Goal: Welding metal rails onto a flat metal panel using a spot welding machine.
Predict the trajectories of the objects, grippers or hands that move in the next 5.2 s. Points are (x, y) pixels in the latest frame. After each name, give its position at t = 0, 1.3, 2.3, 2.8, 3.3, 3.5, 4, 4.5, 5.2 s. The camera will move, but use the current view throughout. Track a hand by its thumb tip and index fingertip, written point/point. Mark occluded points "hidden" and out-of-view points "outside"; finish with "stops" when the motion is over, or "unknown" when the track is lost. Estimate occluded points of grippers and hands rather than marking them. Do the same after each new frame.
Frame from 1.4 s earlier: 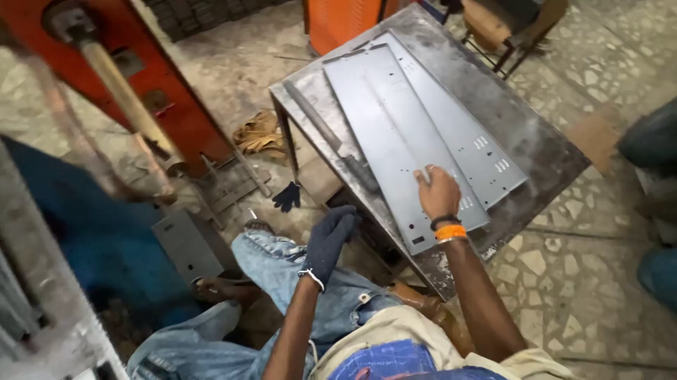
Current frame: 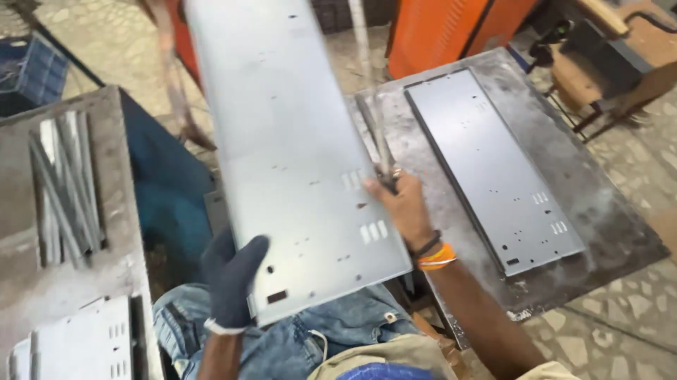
grey vented metal panel: (291, 148) (227, 181) (252, 172) (254, 170) (248, 174) (244, 164) (246, 179) (250, 182) (248, 172)
long thin metal guide strip: (372, 106) (198, 109) (253, 99) (263, 104) (258, 104) (255, 101) (232, 101) (231, 105) (236, 99)
narrow metal rail: hidden hidden hidden (83, 201) (119, 256) (111, 267) (80, 254) (185, 150) (226, 108)
left hand: (263, 241)/(261, 224) (78, 190)/(69, 175) (45, 234)/(39, 229) (106, 244)/(107, 251) (142, 292)/(147, 284) (125, 300)/(136, 300) outside (55, 225)/(47, 223) (98, 150)/(86, 153)
right hand: (366, 183)/(367, 182) (225, 103)/(233, 80) (274, 103)/(273, 96) (288, 110)/(287, 100) (280, 106)/(279, 98) (276, 106)/(274, 96) (253, 91)/(254, 87) (247, 97)/(253, 91) (249, 100)/(255, 95)

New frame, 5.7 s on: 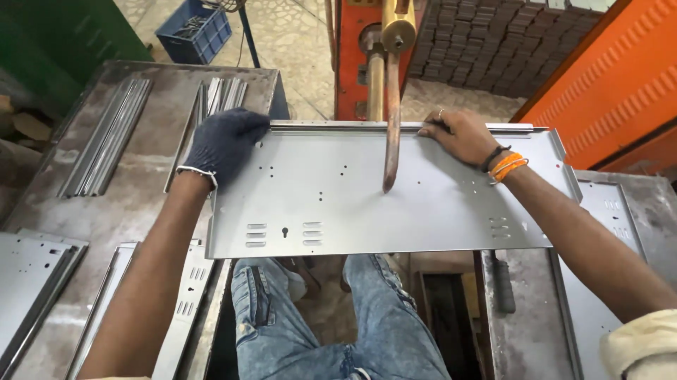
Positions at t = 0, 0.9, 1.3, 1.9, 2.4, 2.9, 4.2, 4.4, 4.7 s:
grey vented metal panel: (389, 190) (390, 192) (390, 190) (390, 197) (393, 198) (388, 208) (419, 255) (440, 263) (444, 261)
long thin metal guide strip: (400, 125) (398, 126) (402, 126) (404, 132) (406, 131) (401, 138) (436, 176) (455, 184) (458, 185)
narrow metal rail: (394, 132) (393, 133) (399, 132) (406, 138) (408, 137) (403, 145) (437, 184) (457, 191) (460, 192)
left hand: (262, 129)/(265, 122) (255, 120)/(254, 93) (271, 130)/(276, 122) (278, 130)/(275, 126) (275, 131)/(273, 122) (269, 139)/(268, 130) (298, 169)/(299, 158) (321, 177)/(322, 169) (324, 181)/(326, 173)
right hand: (425, 131)/(426, 129) (419, 130)/(423, 127) (420, 131)/(422, 126) (520, 139)/(526, 133) (523, 139)/(527, 135) (524, 143)/(531, 139) (469, 188)/(482, 185) (492, 197)/(506, 196) (496, 197)/(509, 196)

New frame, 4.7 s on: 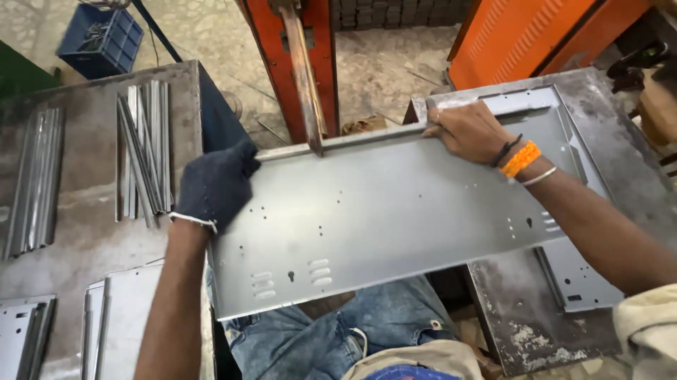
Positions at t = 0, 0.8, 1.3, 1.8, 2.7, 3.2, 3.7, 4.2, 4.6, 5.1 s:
grey vented metal panel: (395, 209) (465, 201) (440, 207) (306, 233) (254, 255) (216, 269) (192, 287) (207, 301) (262, 296) (273, 294)
long thin metal guide strip: (391, 133) (448, 126) (433, 126) (299, 151) (283, 161) (159, 202) (229, 189) (233, 200) (297, 219) (296, 219)
narrow metal rail: (391, 139) (449, 133) (434, 133) (299, 158) (288, 166) (158, 210) (233, 193) (238, 206) (210, 261) (207, 265)
left hand: (255, 167)/(256, 159) (282, 120)/(291, 98) (291, 136)/(295, 130) (164, 194)/(152, 187) (300, 169)/(282, 166) (267, 180)/(248, 181) (234, 198)/(220, 195) (248, 213)/(228, 213) (291, 231)/(271, 233) (291, 243)/(271, 229)
right hand: (428, 133)/(440, 129) (471, 125)/(486, 122) (452, 114)/(468, 122) (422, 125)/(428, 116) (384, 139)/(388, 135) (352, 144)/(351, 134) (357, 146)/(362, 147) (360, 156)/(365, 150) (360, 221)/(357, 190) (351, 210)/(348, 193)

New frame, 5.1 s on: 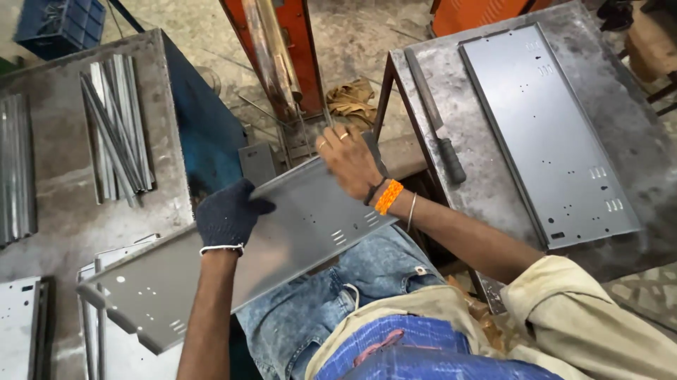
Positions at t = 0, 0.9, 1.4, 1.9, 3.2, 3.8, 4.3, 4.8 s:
grey vented metal panel: (254, 248) (241, 252) (209, 269) (131, 352) (121, 296) stops
grey vented metal panel: (545, 129) (545, 129) (545, 129) (545, 129) (545, 129) (545, 129) (534, 142) (509, 148)
long thin metal guide strip: (275, 179) (410, 157) (360, 206) (261, 240) (523, 166) (529, 179) (548, 164) (588, 125)
narrow metal rail: (190, 231) (240, 195) (148, 260) (68, 364) hidden hidden hidden hidden
left hand: (273, 204)/(252, 193) (249, 204)/(236, 199) (211, 207)/(203, 212) (62, 366)/(77, 375) (464, 178)/(468, 177) (467, 178)/(469, 183) (519, 202)/(510, 191) (476, 178)/(476, 161)
right hand: (329, 166)/(324, 149) (460, 163)/(473, 156) (406, 214)/(417, 211) (307, 233)/(318, 224) (518, 159)/(527, 162) (517, 174)/(524, 171) (532, 168)/(541, 173) (585, 151)/(574, 156)

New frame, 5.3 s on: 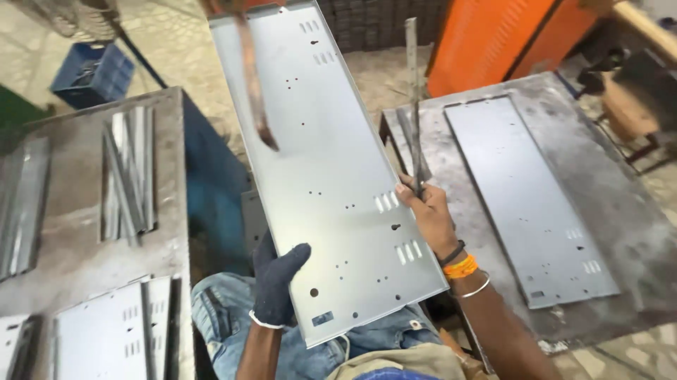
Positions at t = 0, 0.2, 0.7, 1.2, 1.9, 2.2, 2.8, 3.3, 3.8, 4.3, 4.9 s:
grey vented metal panel: (317, 169) (300, 181) (277, 182) (271, 185) (276, 195) (281, 198) (289, 199) (292, 184) (312, 189) (322, 192) (315, 186)
long thin metal guide strip: (416, 132) (386, 133) (402, 163) (345, 128) (277, 130) (278, 127) (274, 126) (292, 123) (306, 124) (321, 127) (305, 118)
left hand: (305, 248)/(301, 220) (283, 258)/(278, 231) (211, 244)/(200, 225) (181, 200)/(148, 144) (170, 176)/(164, 158) (166, 169)/(164, 159) (158, 162)/(157, 151) (91, 211)/(86, 208) (156, 235)/(150, 229) (152, 227)/(151, 230) (176, 225)/(167, 232)
right hand: (399, 188)/(393, 177) (378, 195)/(373, 191) (411, 160)/(412, 157) (346, 129)/(350, 124) (264, 140)/(284, 117) (281, 124)/(304, 123) (314, 121)/(317, 112) (320, 128)/(329, 120) (332, 135)/(340, 132) (343, 137)/(349, 131) (337, 133)/(343, 127)

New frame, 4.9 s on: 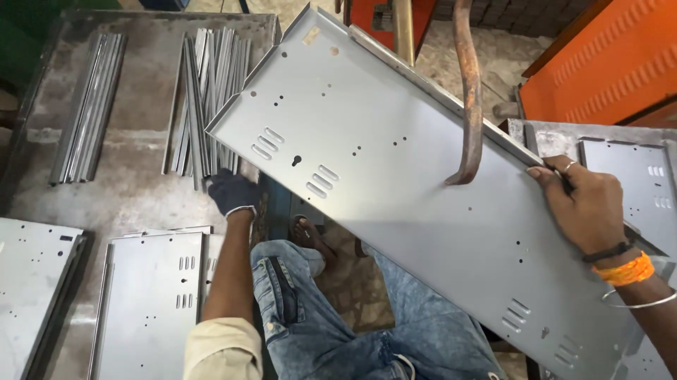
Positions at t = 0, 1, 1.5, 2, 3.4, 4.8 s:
grey vented metal panel: (434, 201) (434, 199) (436, 199) (431, 213) (438, 205) (436, 217)
long thin metal guide strip: (492, 132) (494, 137) (482, 133) (455, 127) (436, 118) (450, 122)
narrow metal rail: hidden (255, 177) (173, 109) hidden (436, 135) (458, 136)
left hand: (254, 181)/(241, 185) (261, 194)/(252, 195) (162, 259)/(167, 244) unknown
right hand: (536, 170)/(544, 164) (534, 169)/(541, 166) (524, 151)/(525, 142) (501, 131)/(501, 121) (498, 130)/(501, 118) (602, 132)/(604, 118)

